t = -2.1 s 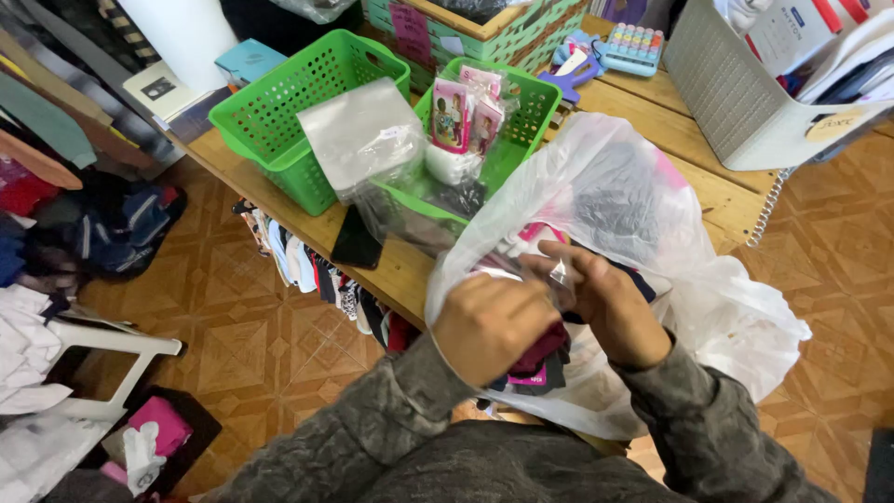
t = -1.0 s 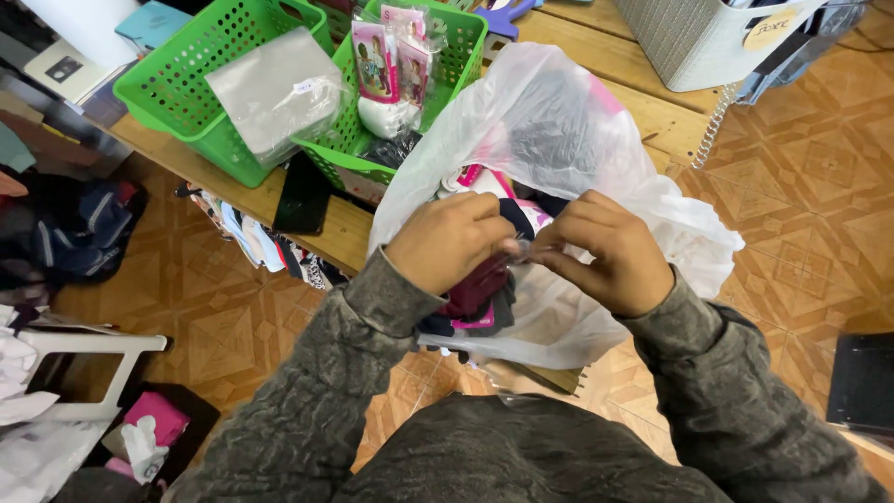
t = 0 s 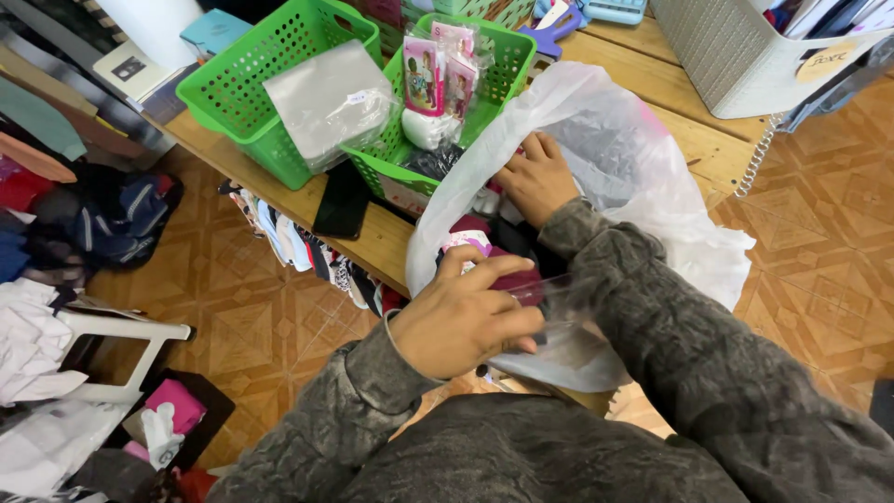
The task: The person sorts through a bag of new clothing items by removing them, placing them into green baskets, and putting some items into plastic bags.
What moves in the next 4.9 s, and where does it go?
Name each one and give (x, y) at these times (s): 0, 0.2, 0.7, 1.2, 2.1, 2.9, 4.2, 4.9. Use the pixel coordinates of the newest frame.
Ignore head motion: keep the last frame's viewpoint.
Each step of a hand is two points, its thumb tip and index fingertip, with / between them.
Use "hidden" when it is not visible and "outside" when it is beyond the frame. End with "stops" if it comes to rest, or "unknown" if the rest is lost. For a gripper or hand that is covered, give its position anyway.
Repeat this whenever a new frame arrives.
white socks with pink label: (499, 198) (491, 202) (609, 157) (593, 169) (581, 214) (576, 263) (578, 208) (544, 284)
small clear plastic bag: (552, 310) (545, 308) (549, 305) (535, 303) (537, 316) (545, 317) (568, 239) (540, 296)
left hand: (535, 355)/(525, 327) (519, 327)/(512, 298) (533, 305)/(528, 289) (540, 291)/(537, 270) (544, 308)/(537, 294) (539, 310)/(533, 305) (593, 110)/(585, 57) (529, 280)/(575, 257)
right hand: (505, 181)/(489, 161) (517, 190)/(503, 173) (630, 162)/(640, 115) (626, 174)/(644, 106) (625, 208)/(641, 173) (604, 242)/(594, 213) (585, 152)/(601, 141) (561, 242)/(558, 211)

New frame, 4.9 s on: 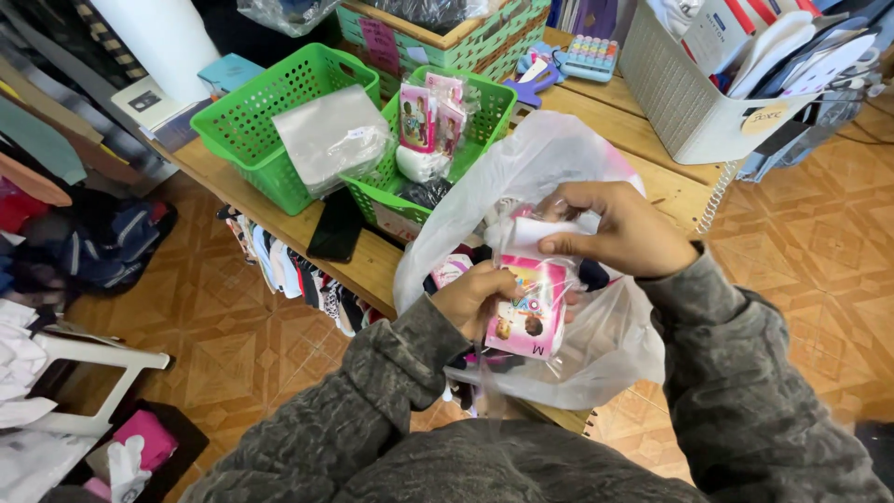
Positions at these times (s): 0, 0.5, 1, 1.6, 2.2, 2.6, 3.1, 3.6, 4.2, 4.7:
white socks with pink label: (531, 291) (535, 293) (544, 313) (557, 334) (535, 293) (544, 309) (540, 251) (502, 66) (492, 95) (484, 115)
small clear plastic bag: (528, 307) (531, 296) (545, 296) (559, 283) (538, 257) (544, 299) (540, 251) (502, 66) (492, 95) (484, 115)
left hand: (518, 293)/(560, 274) (515, 252)/(550, 235) (548, 280)/(565, 268) (551, 265)/(560, 264) (503, 216)/(528, 224) (520, 265)/(537, 224) (531, 271)/(533, 256) (488, 134)/(488, 146) (464, 154)/(468, 135) (470, 168)/(488, 151)
right hand: (546, 256)/(544, 229) (552, 208)/(565, 220) (564, 189)/(570, 200) (554, 160)/(568, 164) (532, 304)/(525, 234) (549, 323)/(541, 251) (539, 265)/(560, 195) (517, 84)/(532, 44) (498, 88)/(487, 54) (491, 103)/(494, 97)

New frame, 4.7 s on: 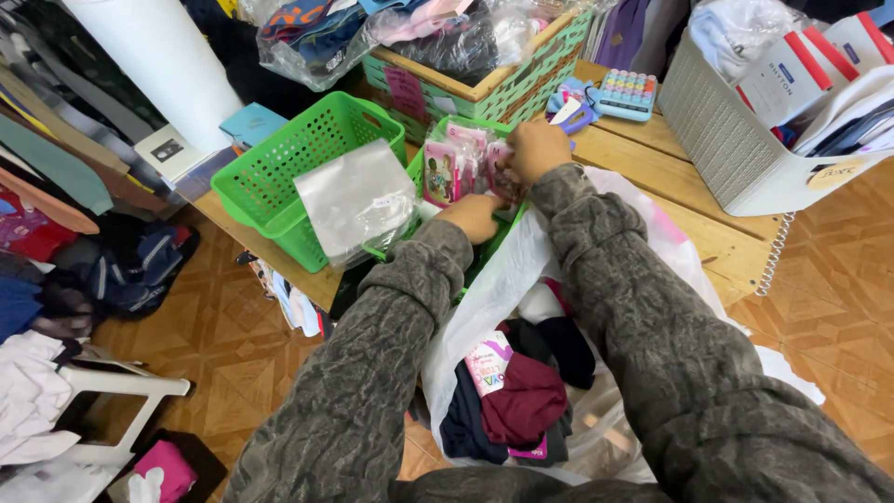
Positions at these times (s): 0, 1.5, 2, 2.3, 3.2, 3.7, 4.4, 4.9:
small clear plastic bag: hidden hidden hidden hidden (617, 318) (592, 357) (579, 430) (570, 431)
left hand: (490, 225)/(509, 205) (356, 237)/(352, 229) (347, 232)/(344, 227) (346, 233)/(345, 226) (424, 288)/(410, 236) (513, 323)/(517, 307) (579, 409)/(575, 385) (558, 411)/(564, 402)
right hand: (512, 157)/(515, 150) (416, 251)/(389, 242) (389, 236)/(395, 235) (379, 236)/(382, 238) (712, 319)/(712, 322) (765, 422)/(752, 422) (599, 414)/(604, 403) (570, 291)/(552, 273)

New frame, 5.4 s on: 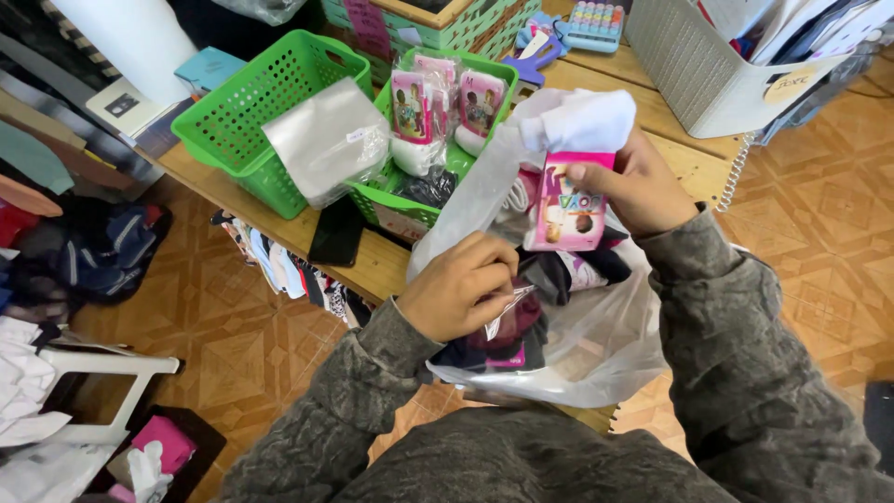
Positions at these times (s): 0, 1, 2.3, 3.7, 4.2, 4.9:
white socks with pink label: (576, 175) (614, 225) (568, 253) (584, 275) (572, 327) (547, 305)
small clear plastic bag: (506, 319) (533, 328) (538, 309) (584, 283) (578, 287) (552, 268)
left hand: (514, 298)/(505, 286) (546, 303)/(543, 290) (551, 242)/(539, 225) (532, 340)/(551, 261) (558, 328)/(577, 280) (548, 283)/(545, 257)
right hand: (572, 179)/(569, 125) (616, 245)/(628, 205) (567, 303)/(569, 250) (599, 216)/(618, 215) (590, 183)/(602, 186) (593, 269)/(578, 239)

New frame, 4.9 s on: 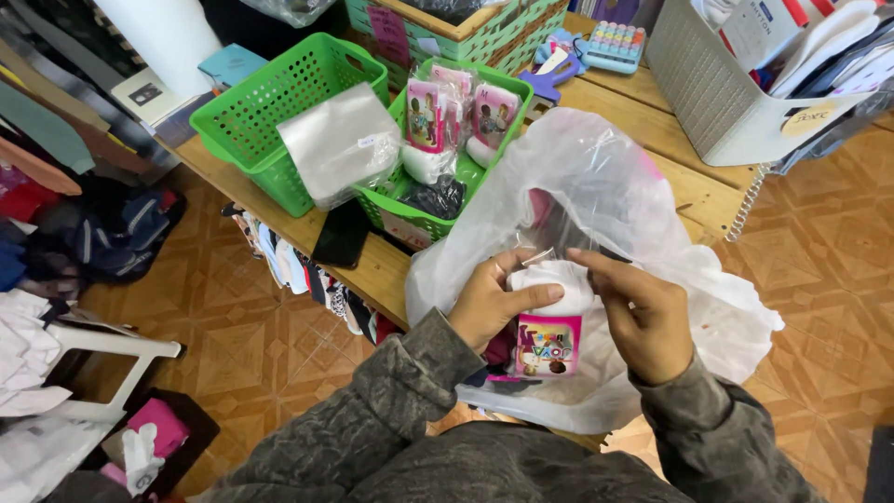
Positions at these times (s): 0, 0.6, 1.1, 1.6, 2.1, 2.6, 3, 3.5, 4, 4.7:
white socks with pink label: (549, 316) (548, 317) (567, 301) (462, 86) (484, 120) stops
white socks with pink label: (535, 210) (535, 210) (535, 210) (535, 210) (535, 210) (588, 234) (620, 248) (604, 246) (544, 295) (537, 255)
small clear plastic bag: (556, 279) (556, 280) (576, 296) (465, 79) (484, 120) stops
large white plastic bag: (587, 268) (587, 268) (587, 268) (587, 268) (587, 268) (606, 253) (599, 264) stops
left hand: (552, 294)/(550, 268) (551, 336)/(547, 251) (568, 347)/(560, 268) (461, 114)/(431, 80) (475, 146)/(457, 140) (463, 124)/(452, 120) (574, 275)/(582, 272) (509, 225)/(520, 213) (366, 170)/(361, 147) (370, 162)/(365, 163)
right hand: (598, 283)/(584, 252) (622, 296)/(617, 270) (644, 279)/(646, 267) (612, 148)/(632, 122) (574, 255)/(576, 241) (629, 239)/(631, 206) (622, 250)/(626, 233) (603, 274)/(612, 235) (545, 322)/(566, 286) (588, 271)/(589, 251)

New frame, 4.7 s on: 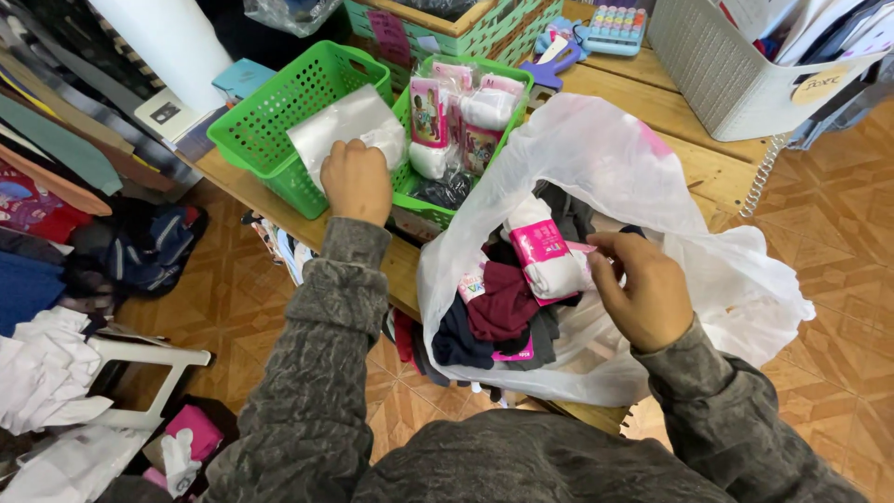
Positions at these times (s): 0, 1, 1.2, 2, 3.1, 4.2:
small clear plastic bag: hidden hidden hidden hidden (446, 292) (503, 390)
left hand: (374, 167)/(370, 168) (374, 176)/(360, 170) (369, 169)/(371, 172) (369, 157)/(357, 159) (285, 297)/(304, 301) (499, 399)/(474, 386)
right hand: (594, 260)/(594, 241) (579, 290)/(571, 273) (577, 295)/(569, 278) (562, 314)/(555, 298) (585, 283)/(576, 292) (524, 391)/(527, 381)

